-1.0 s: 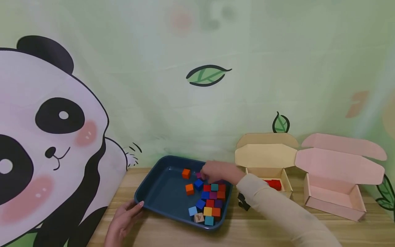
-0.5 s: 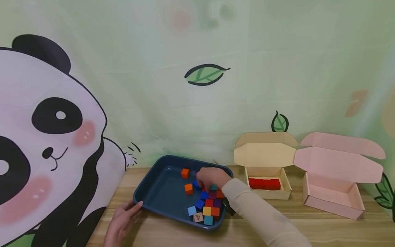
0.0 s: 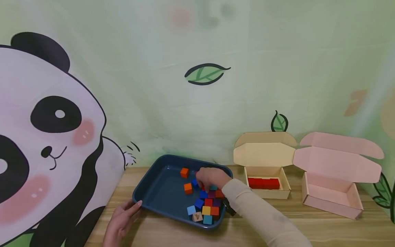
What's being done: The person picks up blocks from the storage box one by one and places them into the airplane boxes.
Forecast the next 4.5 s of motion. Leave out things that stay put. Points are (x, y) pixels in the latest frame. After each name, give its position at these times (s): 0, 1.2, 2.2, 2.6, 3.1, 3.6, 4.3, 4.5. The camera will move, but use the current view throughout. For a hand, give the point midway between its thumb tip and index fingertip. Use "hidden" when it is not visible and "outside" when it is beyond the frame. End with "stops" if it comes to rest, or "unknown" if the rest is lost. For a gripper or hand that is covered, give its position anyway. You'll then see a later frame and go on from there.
red wooden cube: (204, 187) (210, 185) (234, 175) (249, 171) (253, 172) (253, 184) (255, 186) (255, 186)
right hand: (202, 186) (207, 179) (230, 172) (244, 169) (246, 171) (246, 179) (251, 177) (256, 182)

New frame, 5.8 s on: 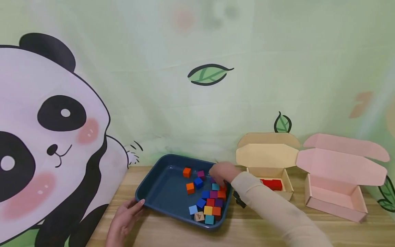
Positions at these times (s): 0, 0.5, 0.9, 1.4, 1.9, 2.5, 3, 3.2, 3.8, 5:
red wooden cube: (223, 187) (222, 189) (222, 188) (222, 187) (222, 185) (220, 178) (244, 171) (250, 171) (253, 171) (251, 175)
right hand: (219, 178) (218, 183) (216, 184) (211, 183) (212, 182) (217, 177) (239, 170) (244, 168) stops

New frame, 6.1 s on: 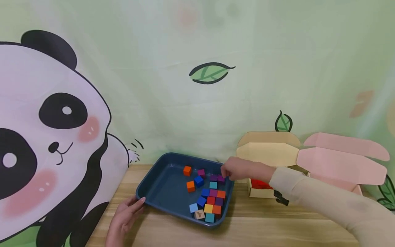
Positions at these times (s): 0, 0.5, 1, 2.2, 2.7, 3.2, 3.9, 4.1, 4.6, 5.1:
red wooden cube: (210, 200) (210, 201) (210, 200) (215, 187) (232, 177) (243, 175) (262, 177) (264, 181) stops
right hand: (223, 173) (207, 193) (207, 197) (211, 186) (227, 176) (237, 174) (255, 175) (257, 177) (259, 178) (259, 181)

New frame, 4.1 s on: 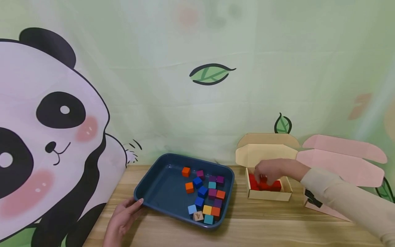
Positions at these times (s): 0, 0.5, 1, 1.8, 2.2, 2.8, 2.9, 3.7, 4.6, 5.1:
purple wooden cube: (220, 179) (220, 179) (220, 179) (220, 179) (220, 179) (220, 179) hidden hidden (227, 172) (243, 170)
right hand: (256, 178) (258, 179) (258, 182) (250, 174) (235, 172) (215, 174) (215, 174) (213, 175) (224, 168) (237, 166)

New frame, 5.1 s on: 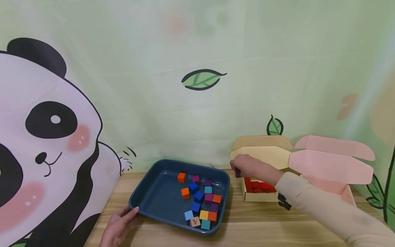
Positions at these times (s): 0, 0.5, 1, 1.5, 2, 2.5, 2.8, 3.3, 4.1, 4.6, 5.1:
purple wooden cube: (238, 172) (256, 177) (264, 180) (268, 187) (265, 188) (265, 188) (265, 188) (267, 191) stops
right hand: (232, 169) (249, 173) (257, 176) (261, 183) (257, 185) (258, 185) (258, 184) (250, 178) (208, 175) (202, 180) (203, 182)

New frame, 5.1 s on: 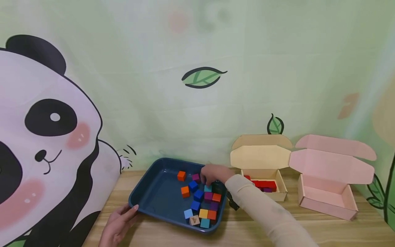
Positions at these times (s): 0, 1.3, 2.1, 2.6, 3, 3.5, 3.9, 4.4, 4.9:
dark purple wooden cube: (206, 180) (208, 176) (206, 174) (210, 170) (215, 167) (218, 168) (222, 167) (237, 165) (251, 168)
right hand: (203, 180) (205, 174) (203, 173) (205, 168) (210, 167) (212, 167) (216, 166) (230, 163) (243, 167)

